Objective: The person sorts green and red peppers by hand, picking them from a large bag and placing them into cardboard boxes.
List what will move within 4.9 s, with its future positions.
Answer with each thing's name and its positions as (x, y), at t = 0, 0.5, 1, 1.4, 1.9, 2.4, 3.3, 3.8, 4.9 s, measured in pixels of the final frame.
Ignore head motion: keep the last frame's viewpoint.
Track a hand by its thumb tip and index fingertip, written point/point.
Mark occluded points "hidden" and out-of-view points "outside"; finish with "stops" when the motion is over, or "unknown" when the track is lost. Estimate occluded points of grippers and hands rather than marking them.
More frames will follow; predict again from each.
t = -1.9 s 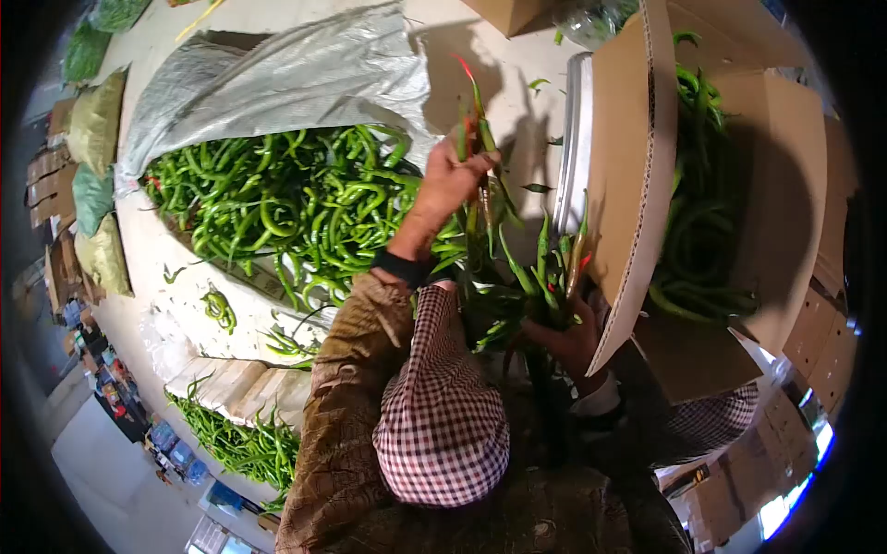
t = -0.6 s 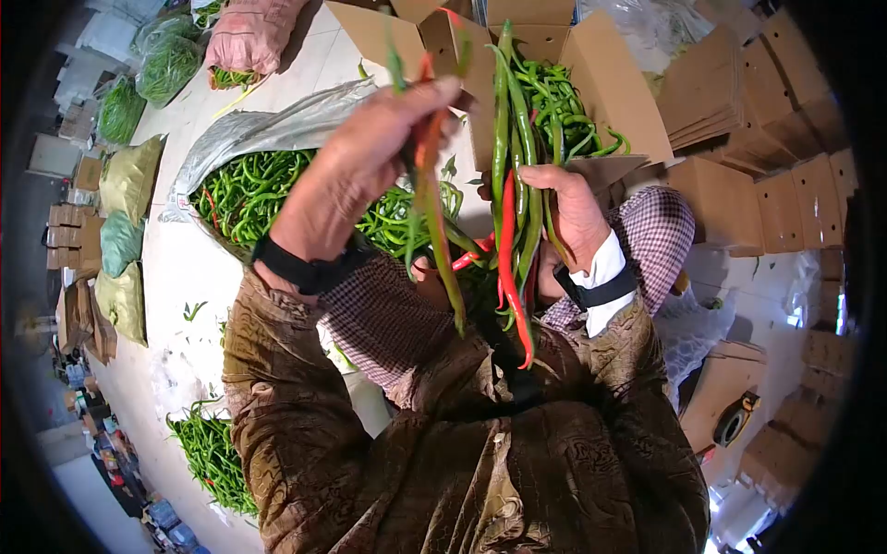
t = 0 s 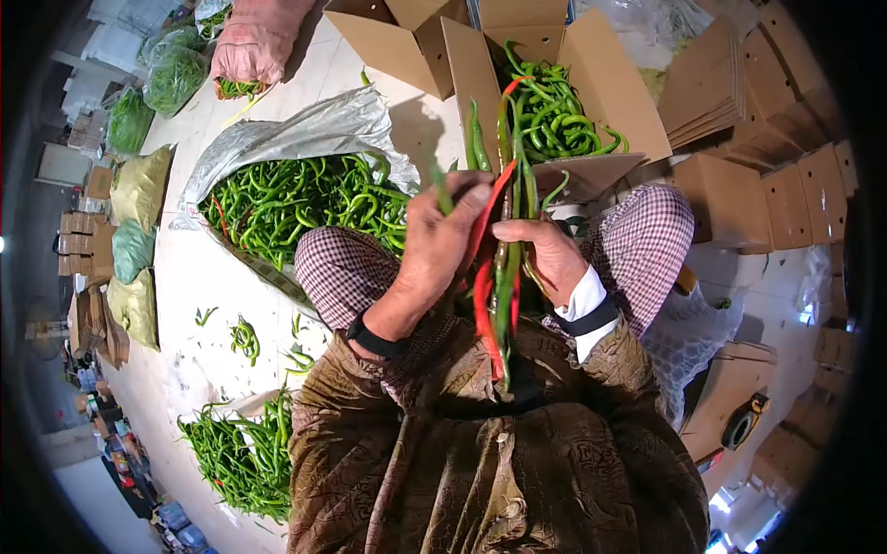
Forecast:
bunch of red and green peppers: (507, 242) (508, 239) (544, 236) (558, 222) (477, 164) (411, 98) hidden hidden hidden
small bunch of red and green peppers: (464, 249) (461, 310) (425, 330) (451, 366) hidden hidden hidden hidden hidden
left hand: (481, 186)/(486, 175) (428, 259)/(437, 247) (404, 307)/(413, 292) (426, 349)/(440, 330) (525, 210)/(468, 137) (432, 102)/(433, 98) (321, 83)/(331, 86) (386, 295)/(383, 287) (413, 240)/(413, 218)
right hand: (502, 228)/(489, 202) (518, 243)/(482, 222) (555, 246)/(521, 211) (564, 229)/(533, 194) (488, 123)/(469, 121) (516, 58)/(479, 56) (528, 99)/(510, 109) (452, 240)/(448, 237) (453, 245)/(451, 250)

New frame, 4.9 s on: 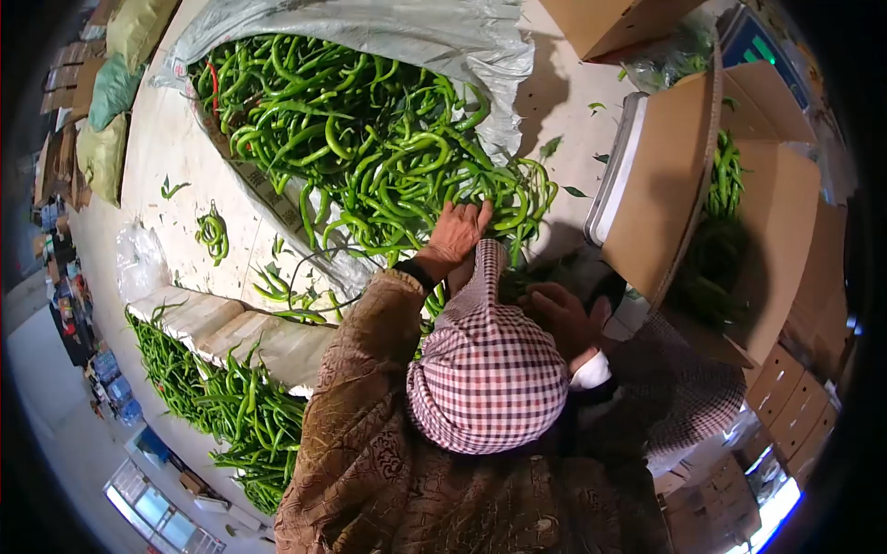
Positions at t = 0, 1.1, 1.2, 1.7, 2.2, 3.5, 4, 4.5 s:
handful of curved green peppers: hidden outside outside (713, 433) (727, 439) hidden hidden hidden
right hand: (538, 294)/(529, 290) (647, 404)/(634, 379) (659, 421)/(646, 390) (701, 448)/(688, 418) (766, 430)/(748, 438) (794, 271)/(788, 252) (577, 358)/(566, 343) (565, 326)/(555, 312)

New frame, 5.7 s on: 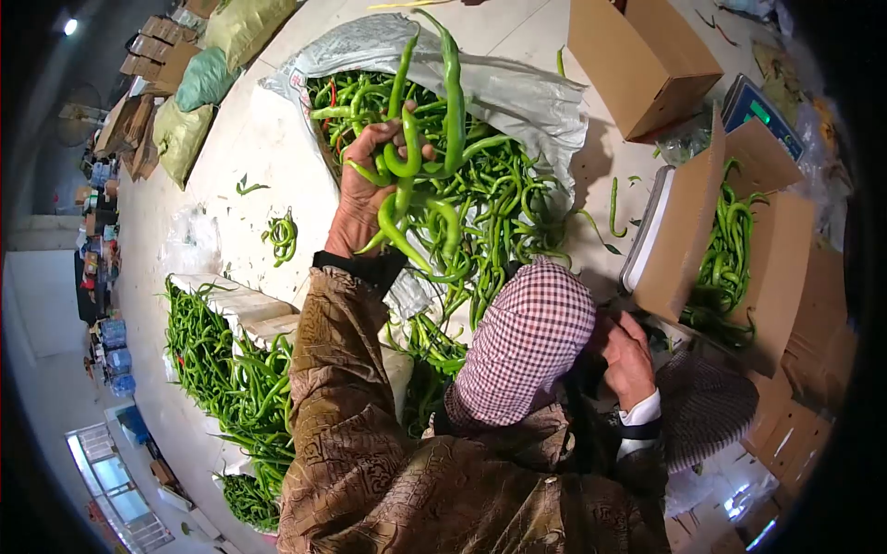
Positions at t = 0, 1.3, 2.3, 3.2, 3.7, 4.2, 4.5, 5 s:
handful of curved green peppers: (409, 166) (613, 301) (599, 280) (631, 313) (644, 324) (657, 322) (671, 327) (696, 344)
long hooked green pepper: hidden (646, 378) (711, 404) hidden hidden hidden hidden hidden
left hand: (389, 126)/(415, 107) (614, 271)/(636, 258) (576, 269)/(587, 242) (631, 326)/(632, 278) (641, 340)/(651, 308) (652, 345)/(644, 290) (642, 361)/(663, 313) (606, 305)/(631, 293)
right hand: (610, 323)/(603, 308) (634, 416)/(636, 394) (738, 408)/(725, 399) (664, 335)/(675, 317) (680, 338)/(696, 333) (652, 338)/(683, 290) (670, 322)/(669, 295) (678, 349)/(698, 320)

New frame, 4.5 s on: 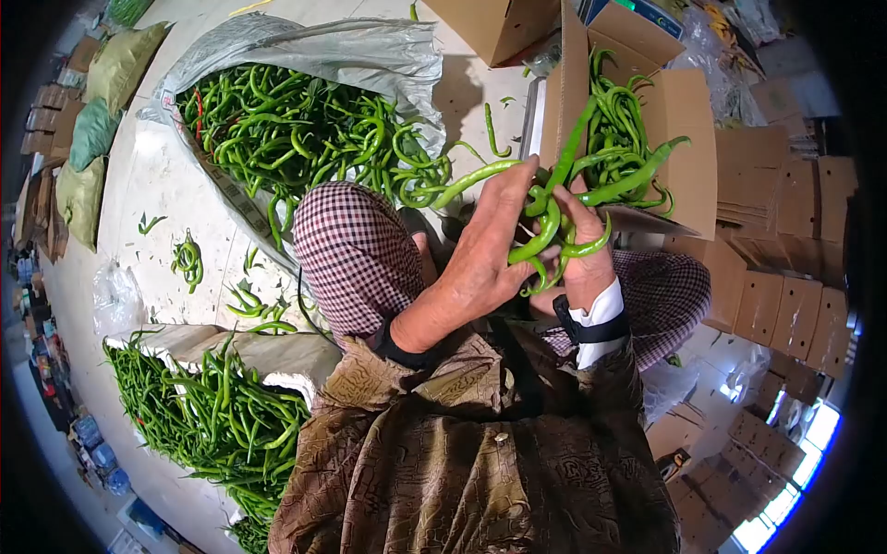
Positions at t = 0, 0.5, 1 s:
handful of curved green peppers: (561, 194) (592, 194) (642, 215)
left hand: (540, 237)/(538, 174) (465, 180)/(495, 166) (470, 178)/(519, 176)
right hand: (559, 191)/(551, 168) (571, 204)/(585, 170) (653, 216)/(638, 201)

